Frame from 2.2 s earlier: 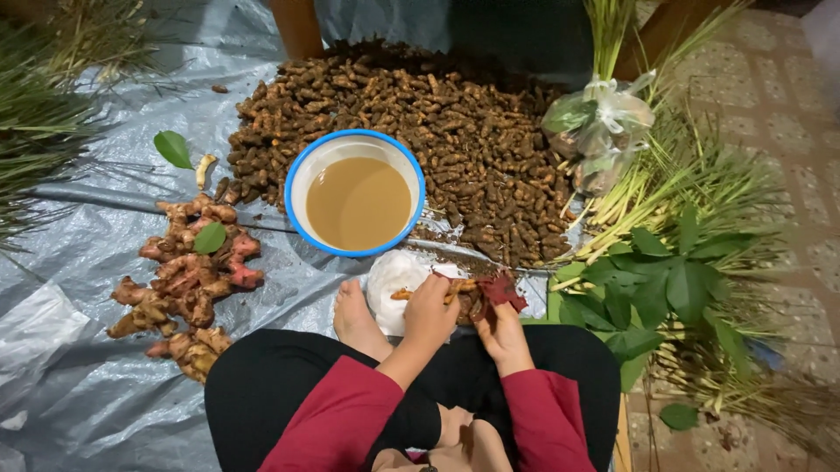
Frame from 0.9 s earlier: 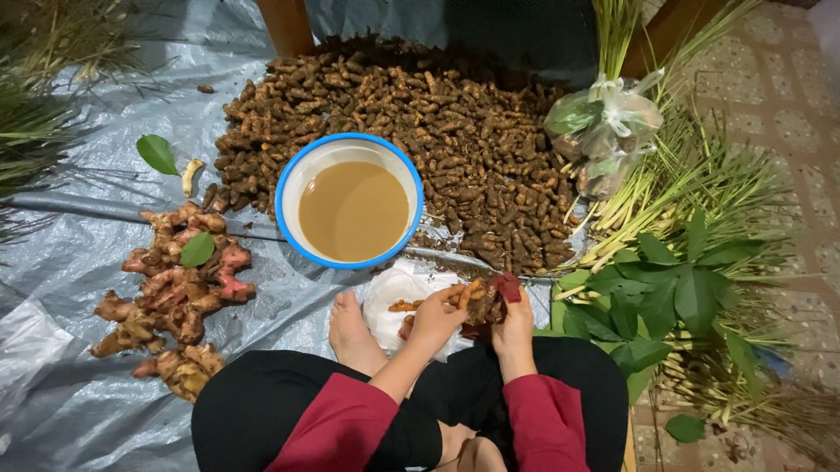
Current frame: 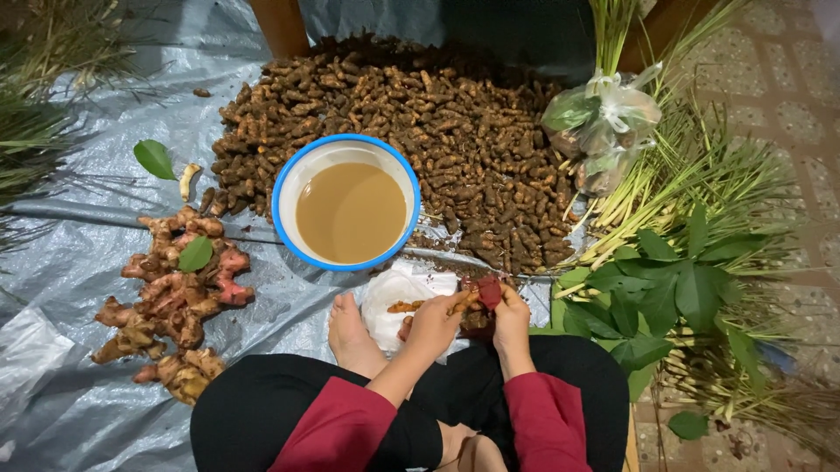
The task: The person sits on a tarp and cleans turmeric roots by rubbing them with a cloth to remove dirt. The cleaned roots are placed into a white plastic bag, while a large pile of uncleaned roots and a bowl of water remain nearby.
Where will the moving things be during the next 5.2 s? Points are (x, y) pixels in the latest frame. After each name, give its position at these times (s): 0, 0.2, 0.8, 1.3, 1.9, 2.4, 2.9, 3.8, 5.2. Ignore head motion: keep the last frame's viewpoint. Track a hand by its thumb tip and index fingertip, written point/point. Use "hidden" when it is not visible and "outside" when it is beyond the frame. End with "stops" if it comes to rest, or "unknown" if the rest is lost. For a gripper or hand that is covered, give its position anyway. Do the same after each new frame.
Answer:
branched orange turmeric root: (466, 302) (468, 300) (468, 296) (467, 295) (459, 289) (452, 281) (444, 268) (439, 264) (443, 276)
dirty dark red cloth: (486, 299) (486, 299) (485, 296) (482, 295) (484, 299) (480, 299) (473, 301) (465, 308) (496, 304)
left hand: (460, 314)/(466, 293) (458, 313)/(467, 295) (458, 308)/(460, 296) (468, 303)/(463, 301) (446, 294)/(452, 301) (443, 291)/(448, 283) (435, 280)/(443, 272) (429, 278)/(438, 265) (443, 294)/(440, 269)
right hand: (489, 286)/(488, 289) (489, 287)/(488, 287) (492, 283)/(493, 274) (475, 288)/(483, 277) (489, 283)/(491, 277) (493, 283)/(484, 278) (517, 282)/(498, 297) (472, 281)/(471, 276) (458, 286)/(453, 286)

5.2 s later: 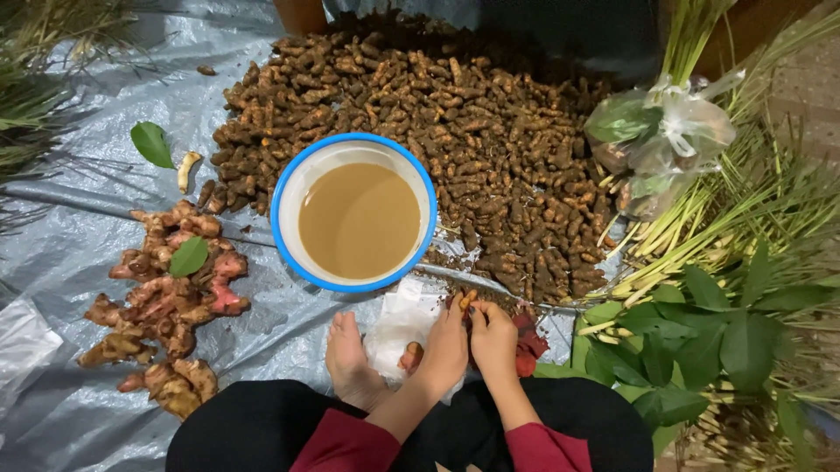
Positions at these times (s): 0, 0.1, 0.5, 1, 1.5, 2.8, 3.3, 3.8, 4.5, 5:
branched orange turmeric root: (463, 302) (466, 302) (469, 301) (467, 298) (451, 287) (445, 275) (442, 275) (439, 278) (461, 284) (473, 293)
dirty dark red cloth: (520, 336) (523, 337) (526, 340) (490, 335) (486, 334) (487, 335) (487, 334) (493, 324) (499, 320) (494, 316)
left hand: (462, 322)/(460, 292) (463, 324)/(462, 292) (466, 320)/(466, 293) (460, 311)/(468, 295) (462, 305)/(443, 280) (459, 306)/(440, 265) (466, 304)/(435, 267) (448, 296)/(429, 271) (457, 293)/(465, 296) (462, 307)/(465, 298)
right hand: (478, 311)/(473, 309) (480, 311)/(474, 310) (480, 315)/(474, 315) (503, 311)/(498, 305) (506, 304)/(503, 298) (500, 315)/(499, 303) (487, 345)/(481, 295) (505, 303)/(505, 296) (525, 296)/(523, 296) (496, 304)/(496, 312)

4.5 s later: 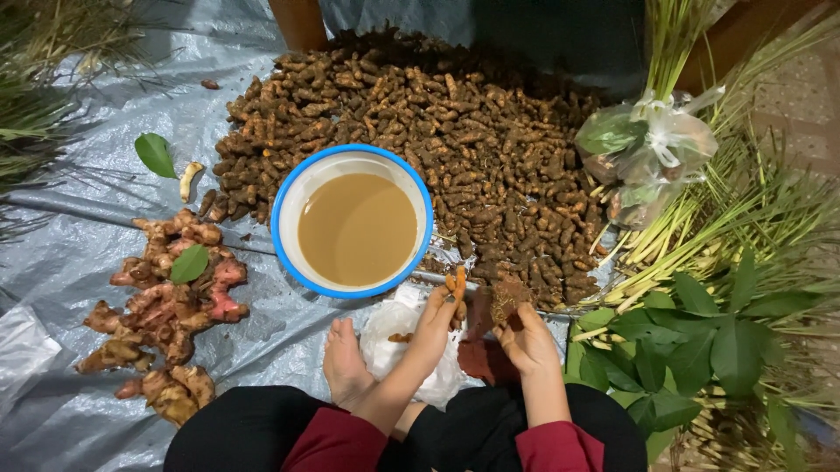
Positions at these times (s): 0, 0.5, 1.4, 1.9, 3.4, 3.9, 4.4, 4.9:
branched orange turmeric root: (457, 286) (468, 294) (469, 302) (466, 301) (465, 308) (479, 314) (468, 304) (470, 308)
left hand: (453, 295)/(460, 298) (457, 308)/(460, 300) (459, 316)/(459, 319) (458, 314)/(457, 320) (461, 328)/(460, 334) (471, 328)/(469, 333) (447, 304)/(458, 319) (452, 306)/(459, 323)
right hand: (519, 298)/(517, 299) (491, 307)/(491, 315) (502, 308)/(499, 305) (491, 313)/(488, 311) (481, 310)/(487, 334) (497, 315)/(502, 320) (478, 307)/(484, 308) (493, 310)/(498, 316)

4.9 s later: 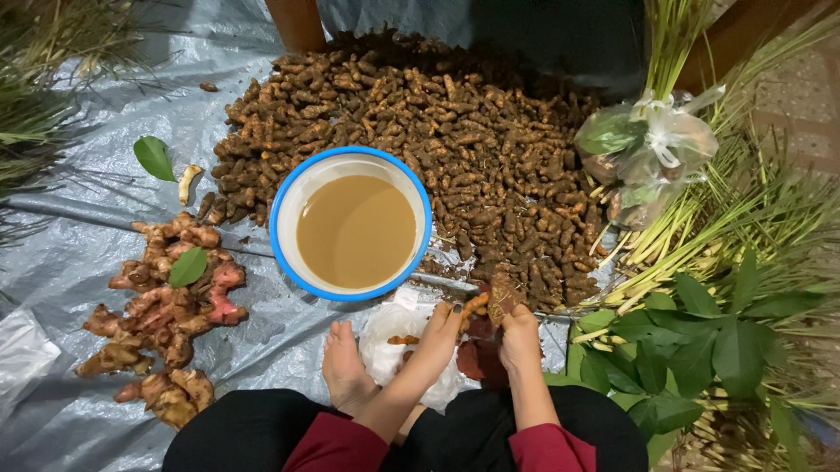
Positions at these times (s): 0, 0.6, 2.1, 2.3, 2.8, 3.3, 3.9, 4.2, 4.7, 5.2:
left hand: (456, 304)/(463, 320) (444, 303)/(450, 312) (454, 310)/(469, 313) (452, 310)/(467, 314) (450, 308)/(461, 310) (456, 310)/(465, 308) (468, 321)/(470, 319) (461, 316)/(469, 315) stops
right hand: (497, 309)/(502, 315) (495, 299)/(496, 300) (516, 304)/(517, 313) (513, 312)/(515, 317) (499, 312)/(500, 308) (477, 305)/(481, 302) (490, 308)/(490, 316) (500, 302)/(500, 304) (494, 303)/(497, 292) (487, 303)/(484, 301)

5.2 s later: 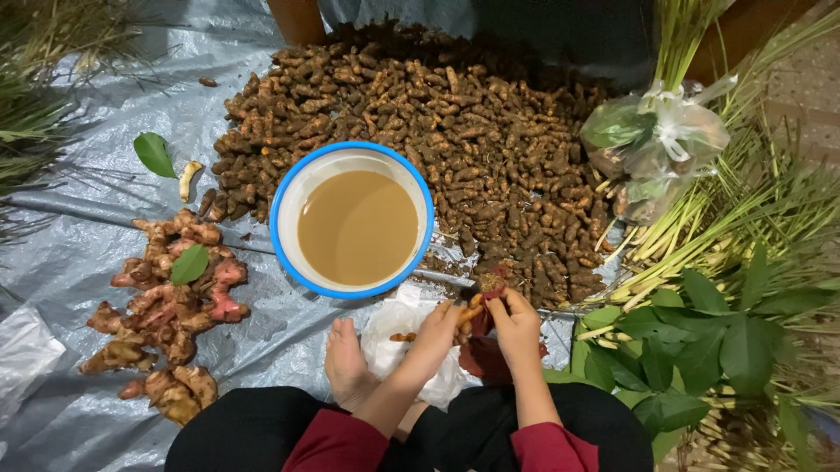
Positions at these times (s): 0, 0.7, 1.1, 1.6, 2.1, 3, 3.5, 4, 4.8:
branched orange turmeric root: (469, 315) (480, 304) (458, 293) (457, 295) (458, 304) stops
left hand: (462, 304)/(467, 316) (464, 309)/(465, 312) (467, 309)/(457, 306) (457, 295)/(450, 311) (452, 303)/(451, 323) (449, 294)/(453, 305) (450, 300)/(454, 313) (449, 303)/(453, 313) (441, 299)/(450, 299)
right hand: (489, 298)/(486, 296) (510, 291)/(508, 297) (481, 298)/(479, 297) (469, 308)/(466, 305) (476, 313)/(468, 321) (465, 316)/(466, 306) (475, 305)/(472, 315) (466, 309)/(474, 317) (473, 315)/(476, 307)

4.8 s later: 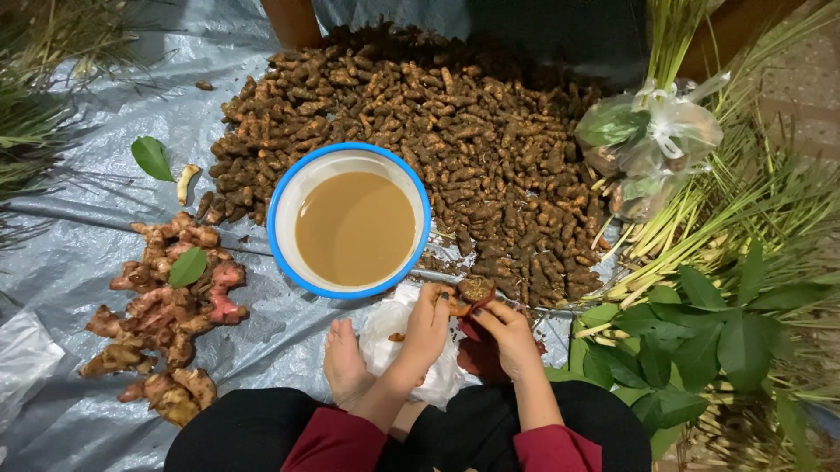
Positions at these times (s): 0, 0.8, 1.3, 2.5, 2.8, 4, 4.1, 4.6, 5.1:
branched orange turmeric root: (457, 307) (456, 313) (459, 309) (465, 314) (474, 318) (463, 316) (463, 318) (462, 315) (456, 318)
left hand: (439, 298)/(448, 297) (443, 298)/(449, 299) (455, 309)/(456, 306) (463, 318)/(465, 306) (467, 320)/(471, 311) (460, 299)/(462, 311) (460, 303)/(462, 317) (448, 303)/(456, 323) (446, 302)/(453, 318)
right hand: (472, 313)/(474, 306) (461, 319)/(462, 311) (463, 318)/(466, 318) (482, 303)/(483, 309) (498, 299)/(495, 305) (472, 307)/(477, 298) (479, 306)/(482, 306) (493, 312)/(490, 314) (472, 320)/(472, 312)

